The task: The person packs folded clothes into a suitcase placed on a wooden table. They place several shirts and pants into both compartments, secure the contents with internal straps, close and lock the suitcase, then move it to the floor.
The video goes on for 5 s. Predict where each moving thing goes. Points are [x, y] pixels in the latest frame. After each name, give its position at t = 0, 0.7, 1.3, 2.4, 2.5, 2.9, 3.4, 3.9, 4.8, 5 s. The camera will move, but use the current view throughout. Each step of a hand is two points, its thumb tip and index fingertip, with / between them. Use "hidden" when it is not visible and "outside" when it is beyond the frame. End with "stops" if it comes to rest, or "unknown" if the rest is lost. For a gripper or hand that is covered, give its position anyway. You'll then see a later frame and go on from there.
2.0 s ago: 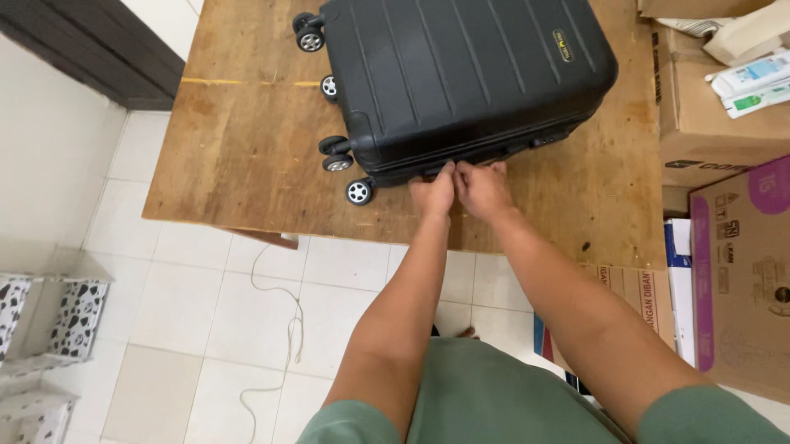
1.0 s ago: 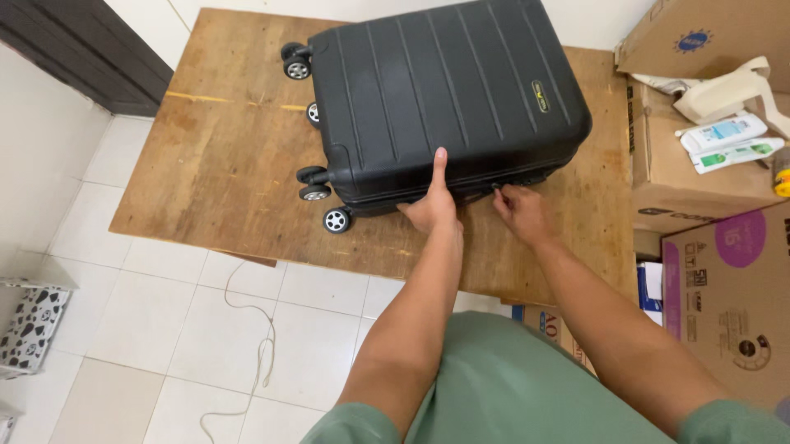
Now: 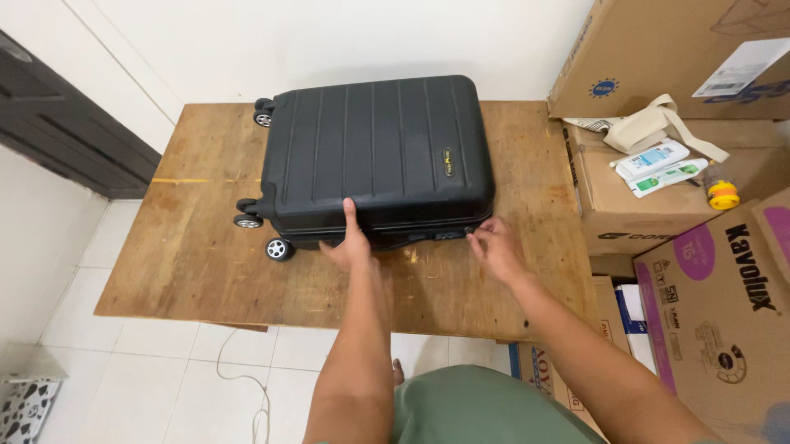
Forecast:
black hard-shell wheeled suitcase: [374, 154] [367, 156] [365, 155] [361, 158] [361, 161] [358, 170] [354, 183] [354, 177] [340, 169] [331, 171]
left hand: [351, 204]/[325, 239] [437, 215]/[380, 249] [440, 207]/[375, 250] [429, 209]/[406, 224] [424, 211]/[406, 234] [379, 233]/[362, 236] [341, 262]/[305, 300] [384, 246]/[343, 309] [301, 240]/[298, 271] [363, 218]/[331, 285]
right hand: [470, 237]/[473, 237] [426, 276]/[431, 274] [433, 265]/[442, 270] [465, 231]/[474, 239] [462, 232]/[469, 240] [418, 277]/[428, 286] [383, 309]/[394, 315] [419, 277]/[429, 281] [418, 276]/[427, 284] [410, 277]/[421, 286]

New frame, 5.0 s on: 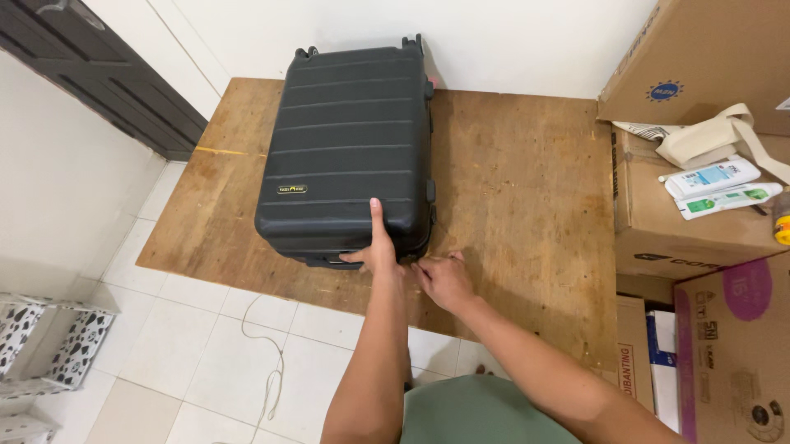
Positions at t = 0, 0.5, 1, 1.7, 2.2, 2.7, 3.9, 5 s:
black hard-shell wheeled suitcase: [349, 150] [350, 148] [347, 146] [348, 151] [312, 162] [314, 159] [331, 147] [336, 175]
left hand: [373, 201]/[338, 261] [381, 200]/[335, 255] [377, 196]/[334, 256] [378, 207]/[327, 246] [253, 214]/[235, 207] [239, 200]/[231, 187] [223, 188]/[244, 207] [226, 219]/[250, 220]
right hand: [415, 265]/[425, 276] [431, 253]/[441, 259] [441, 241]/[451, 253] [458, 196]/[467, 196] [402, 138]/[424, 120] [404, 134]/[445, 140] [394, 72]/[402, 89] [415, 80]/[437, 117]

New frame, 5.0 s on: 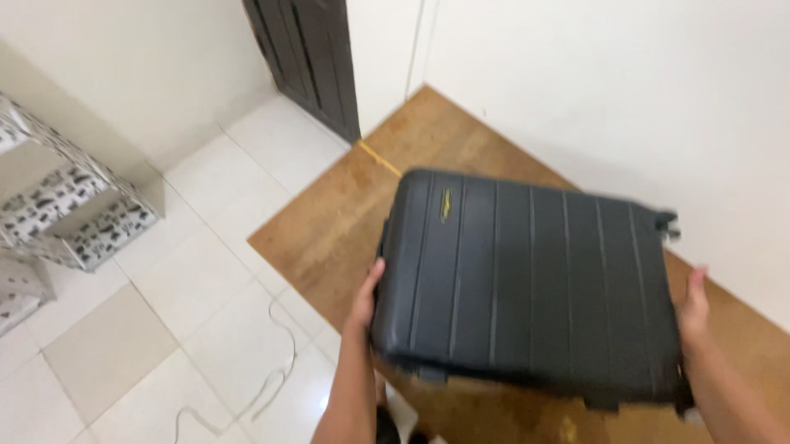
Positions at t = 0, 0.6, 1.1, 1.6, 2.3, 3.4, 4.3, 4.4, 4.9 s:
black hard-shell wheeled suitcase: [528, 290] [360, 267] [165, 245] [22, 248] [98, 231] [128, 238] stops
left hand: [379, 260]/[389, 260] [189, 287]/[216, 281] outside/[26, 315] outside outside/[13, 303] [51, 287]/[69, 300] [81, 259]/[45, 283] stops
right hand: [711, 271]/[665, 290] [520, 199]/[507, 195] [278, 151]/[326, 180] [105, 131]/[137, 160] [137, 156]/[156, 169] [149, 189]/[181, 189] [230, 215]/[230, 214] [230, 216]/[230, 214] [198, 193]/[199, 195]

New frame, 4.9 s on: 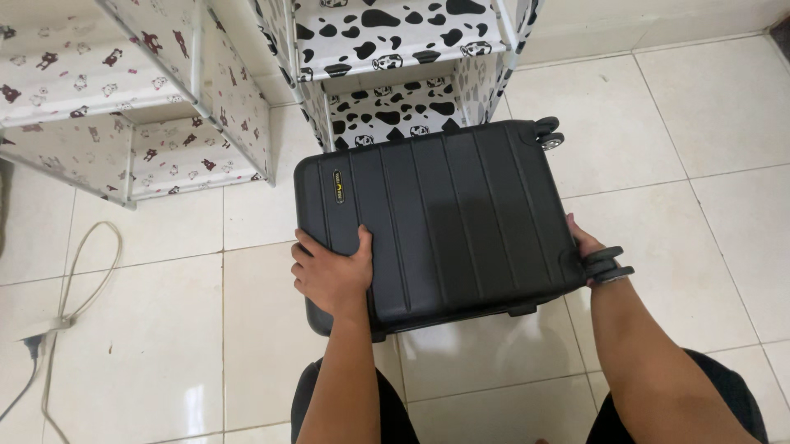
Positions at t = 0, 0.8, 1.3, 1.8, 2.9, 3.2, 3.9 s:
black hard-shell wheeled suitcase: [434, 227] [431, 222] [421, 231] [401, 284] [362, 256] [355, 246] [339, 245]
left hand: [364, 231]/[296, 234] [357, 225]/[289, 228] [369, 231]/[285, 230] [352, 256]/[286, 207] [332, 276]/[269, 298] [392, 296]/[323, 290] [401, 312]/[326, 279]
right hand: [572, 219]/[553, 213] [603, 178]/[565, 200] [504, 184]/[527, 182] [503, 300]/[532, 303] [486, 302]/[477, 306] [449, 338]/[441, 336] [430, 359]/[432, 355]

